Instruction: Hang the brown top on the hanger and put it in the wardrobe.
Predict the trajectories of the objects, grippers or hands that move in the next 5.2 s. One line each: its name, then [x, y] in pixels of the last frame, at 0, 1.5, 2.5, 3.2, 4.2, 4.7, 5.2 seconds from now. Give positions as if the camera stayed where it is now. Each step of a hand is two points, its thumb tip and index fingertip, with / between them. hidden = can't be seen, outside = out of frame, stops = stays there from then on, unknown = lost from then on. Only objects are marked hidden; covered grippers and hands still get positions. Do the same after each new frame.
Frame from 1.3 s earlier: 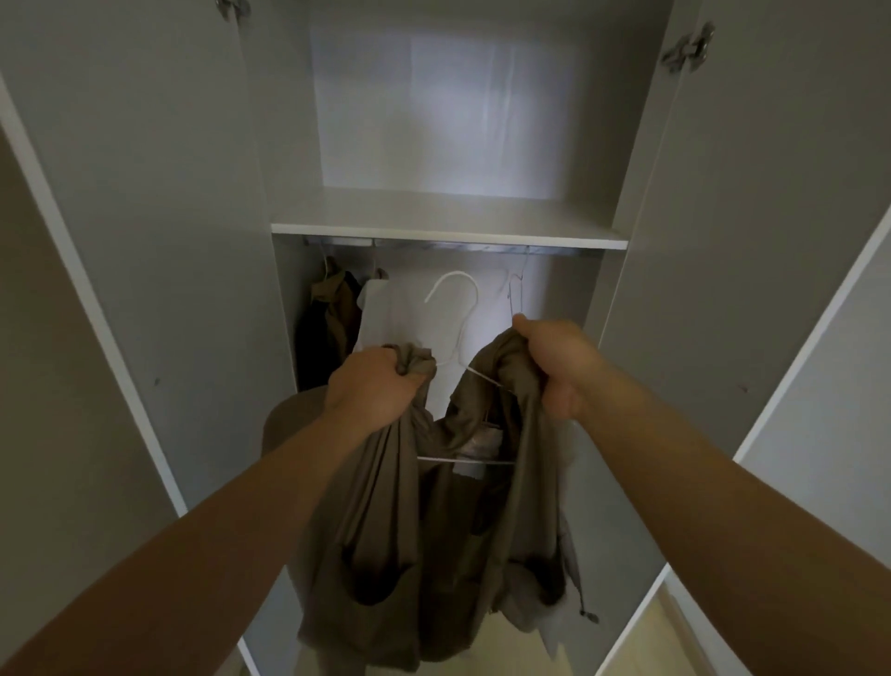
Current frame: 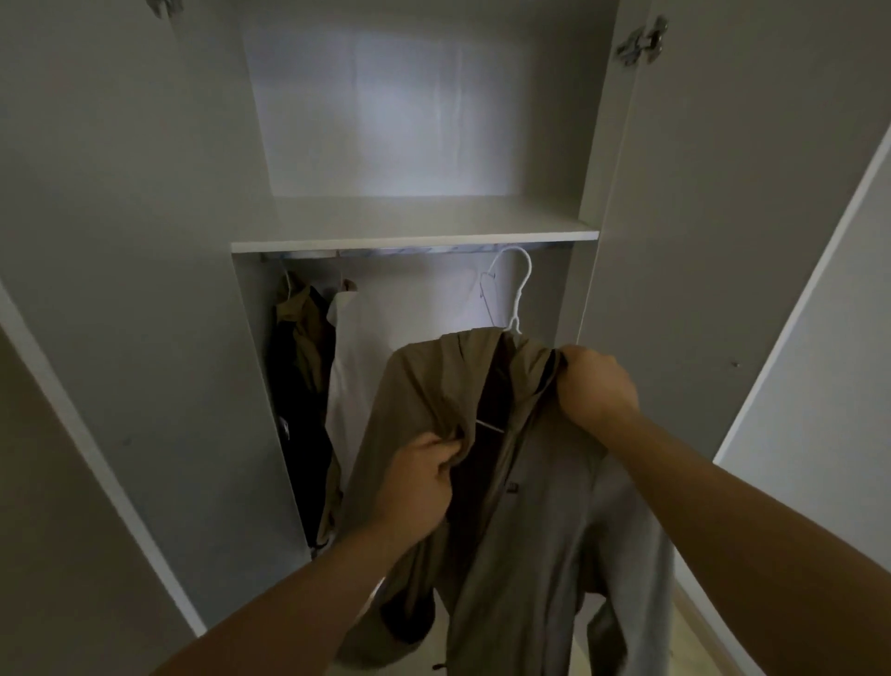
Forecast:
brown zip-up hooded jacket: [501, 516] [441, 352] [441, 369] [439, 389] stops
white wire hanger: [512, 332] [456, 292] [439, 273] [434, 282] stops
left hand: [448, 462]/[467, 441] [436, 311]/[439, 302] [428, 306]/[421, 279] [423, 310]/[421, 307] [432, 337]/[434, 334] [445, 335]/[446, 332] [439, 325]/[437, 317]
right hand: [572, 369]/[560, 375] [475, 320]/[471, 320] [457, 294]/[457, 291] [444, 327]/[451, 318] [448, 327]/[457, 328] [453, 319]/[449, 320] [446, 316]/[443, 315]

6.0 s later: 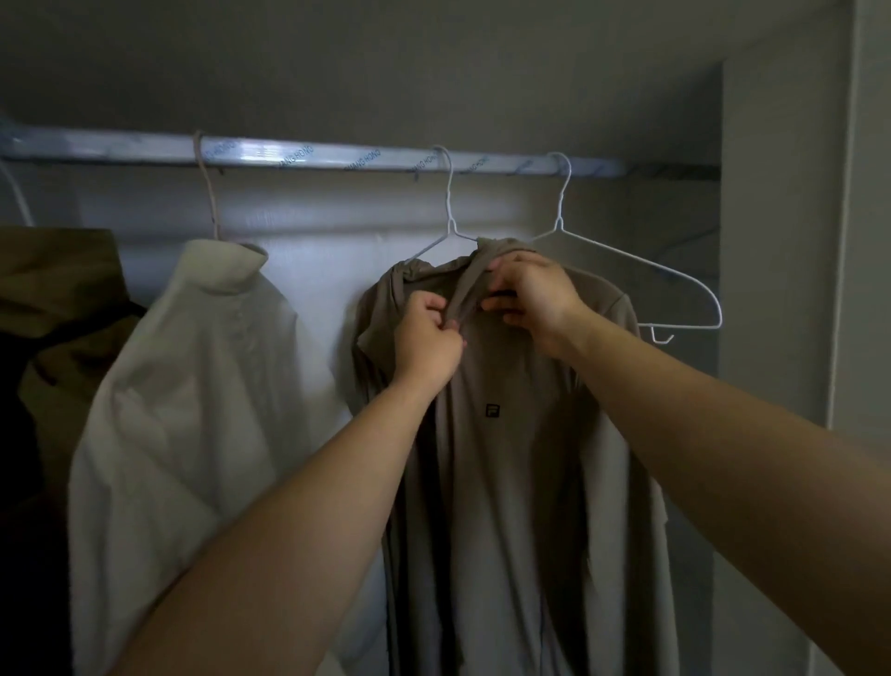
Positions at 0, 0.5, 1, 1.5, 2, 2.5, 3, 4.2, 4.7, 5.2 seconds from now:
brown zip-up hooded jacket: [515, 474] [521, 472] [508, 472] [522, 482] [537, 449] [529, 509] [536, 556] [555, 599] [547, 598] [532, 596]
left hand: [451, 323]/[447, 305] [436, 306]/[451, 311] [428, 333]/[438, 352] [438, 437]/[448, 450] [454, 586]/[464, 605] outside outside outside outside outside
right hand: [494, 290]/[483, 273] [496, 264]/[485, 233] [477, 269]/[487, 260] [479, 411]/[483, 399] [498, 580]/[493, 578] outside outside outside outside outside

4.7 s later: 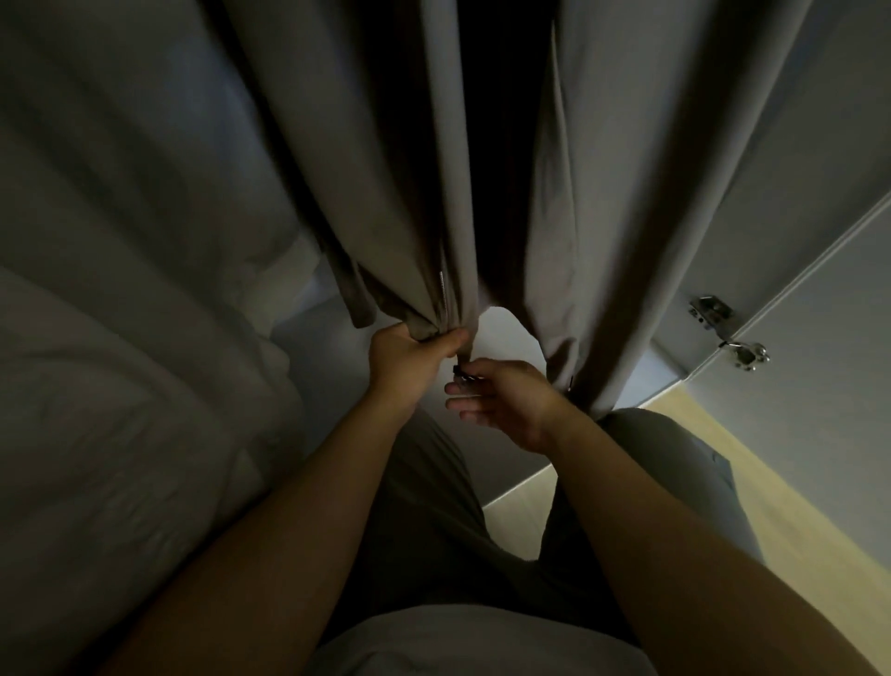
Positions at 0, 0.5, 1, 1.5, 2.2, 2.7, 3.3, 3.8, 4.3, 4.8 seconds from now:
brown zip-up hooded jacket: [508, 167] [487, 166] [483, 142] [484, 133] [482, 183] [490, 183] [478, 195] [476, 205] [475, 215] [469, 218]
left hand: [465, 331]/[455, 340] [441, 331]/[436, 343] [429, 313]/[428, 327] [421, 319]/[419, 331] [416, 338]/[414, 341] [409, 329]/[409, 326] [414, 330]/[407, 320] [418, 334]/[416, 322] [421, 338]/[425, 335] [421, 336]/[423, 332]
right hand: [463, 364]/[452, 375] [453, 369]/[450, 373] [453, 355]/[444, 377] [436, 369]/[432, 389] [440, 345]/[440, 357] [435, 335]/[437, 340] [429, 334]/[424, 339] [432, 334]/[427, 341] [428, 337]/[431, 346] [432, 341]/[422, 332]

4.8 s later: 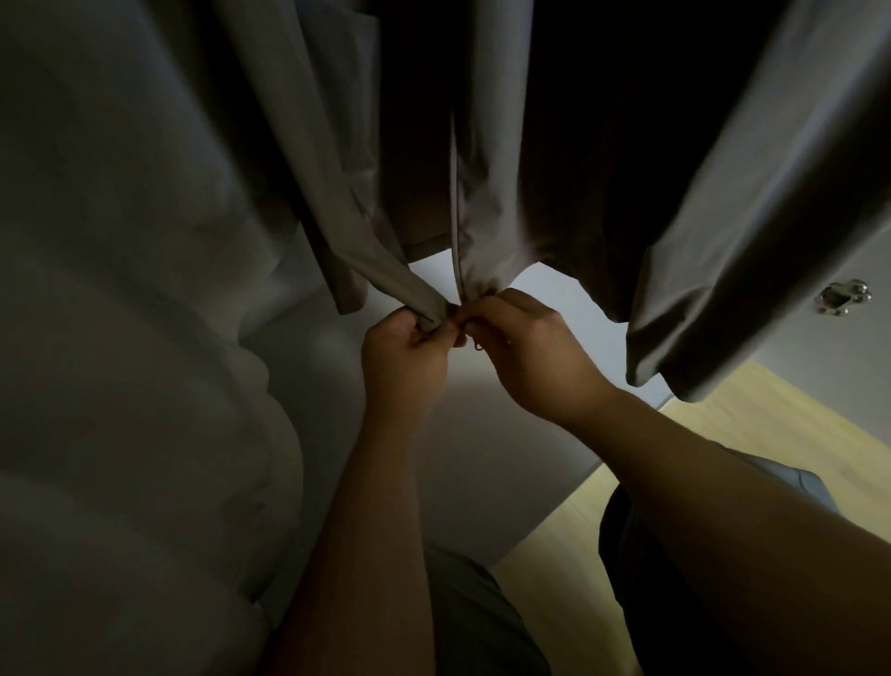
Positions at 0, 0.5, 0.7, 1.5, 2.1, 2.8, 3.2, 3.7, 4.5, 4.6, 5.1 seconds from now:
brown zip-up hooded jacket: [515, 146] [514, 145] [508, 145] [511, 153] [514, 155] [526, 149] [525, 149] [521, 156] [506, 153] [505, 147] [522, 51]
left hand: [458, 320]/[462, 315] [447, 325]/[453, 315] [444, 326]/[450, 313] [456, 325]/[456, 358] [446, 330]/[446, 335] [438, 339]/[456, 335] [455, 341]/[455, 321] [456, 333]/[455, 328] [454, 321]/[455, 307] [452, 319]/[452, 320] [456, 291]/[460, 308]
right hand: [476, 324]/[459, 314] [464, 352]/[455, 321] [468, 341]/[466, 317] [471, 341]/[477, 331] [456, 350]/[468, 332] [484, 331]/[485, 312] [468, 337]/[477, 319] [469, 326]/[472, 323] [462, 295]/[470, 327] [463, 289]/[479, 319] [451, 244]/[459, 275]

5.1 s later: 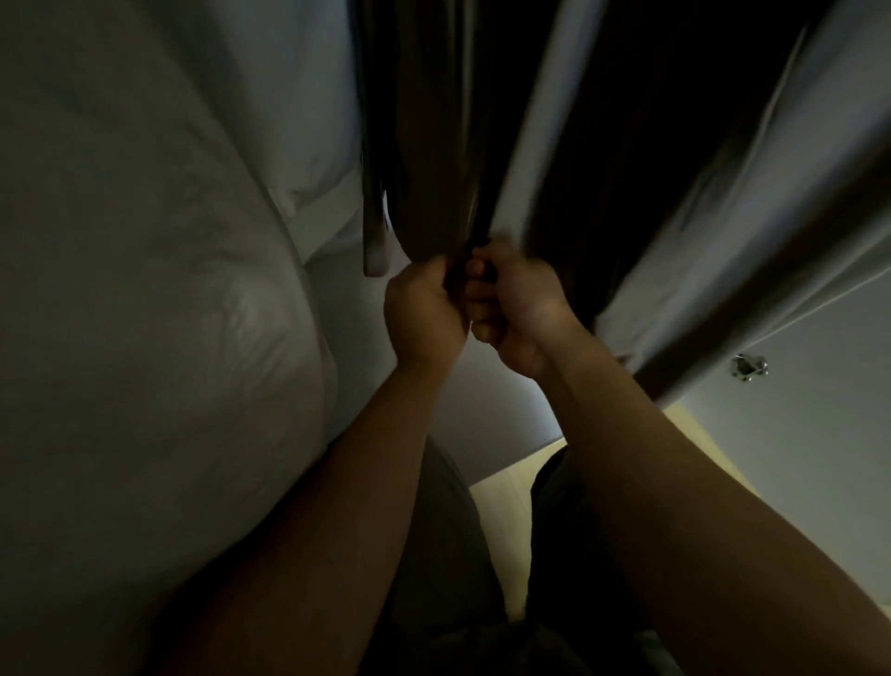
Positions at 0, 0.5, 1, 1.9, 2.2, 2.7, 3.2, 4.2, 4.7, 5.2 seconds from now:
brown zip-up hooded jacket: [557, 146] [613, 46] outside outside outside outside outside outside outside outside
left hand: [472, 284]/[471, 296] [448, 244]/[452, 259] [481, 152]/[470, 178] outside outside outside unknown
right hand: [479, 253]/[480, 275] [490, 179]/[505, 199] outside outside outside unknown

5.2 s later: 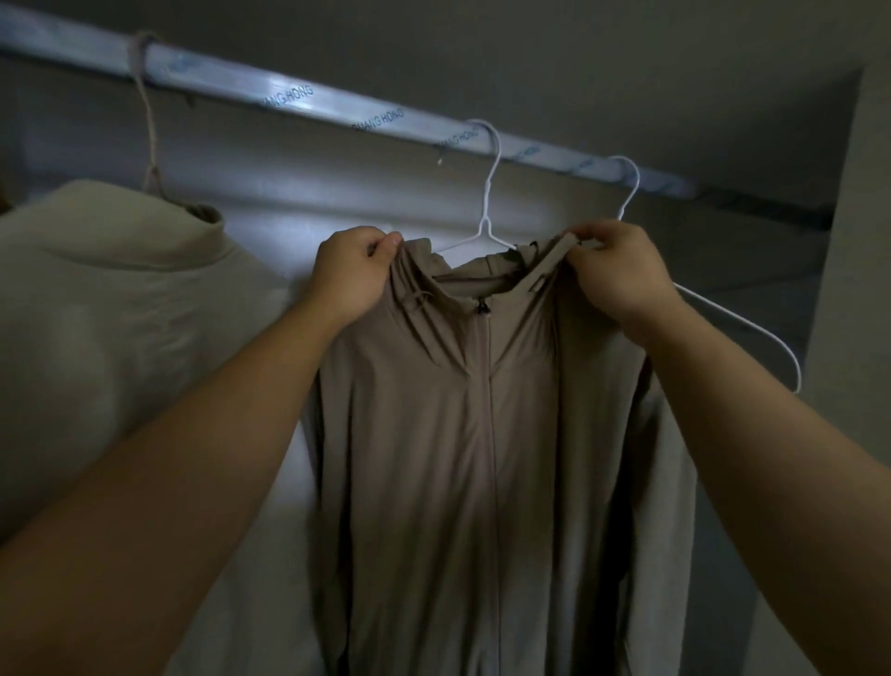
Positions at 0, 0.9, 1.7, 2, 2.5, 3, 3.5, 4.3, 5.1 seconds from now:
brown zip-up hooded jacket: [501, 474] [492, 457] [490, 470] [487, 479] [503, 472] [497, 468] [488, 477] [416, 527] [317, 599]
white wire hanger: [484, 236] [484, 236] [484, 236] [484, 236] [484, 236] [484, 236] [477, 236] [366, 219] [282, 182]
left hand: [392, 230]/[381, 267] [352, 235]/[346, 286] [314, 238]/[294, 301] [281, 238]/[287, 303] [317, 249]/[329, 310] [308, 229]/[314, 299] [360, 232]/[357, 291] [361, 187]/[366, 193] [503, 283]/[463, 282]
right hand: [566, 241]/[549, 240] [573, 237]/[584, 276] [645, 250]/[672, 301] [645, 280]/[668, 333] [578, 238]/[596, 294] [588, 239]/[625, 292] [580, 267]/[589, 307] [439, 306]/[430, 346] [712, 272]/[723, 237]

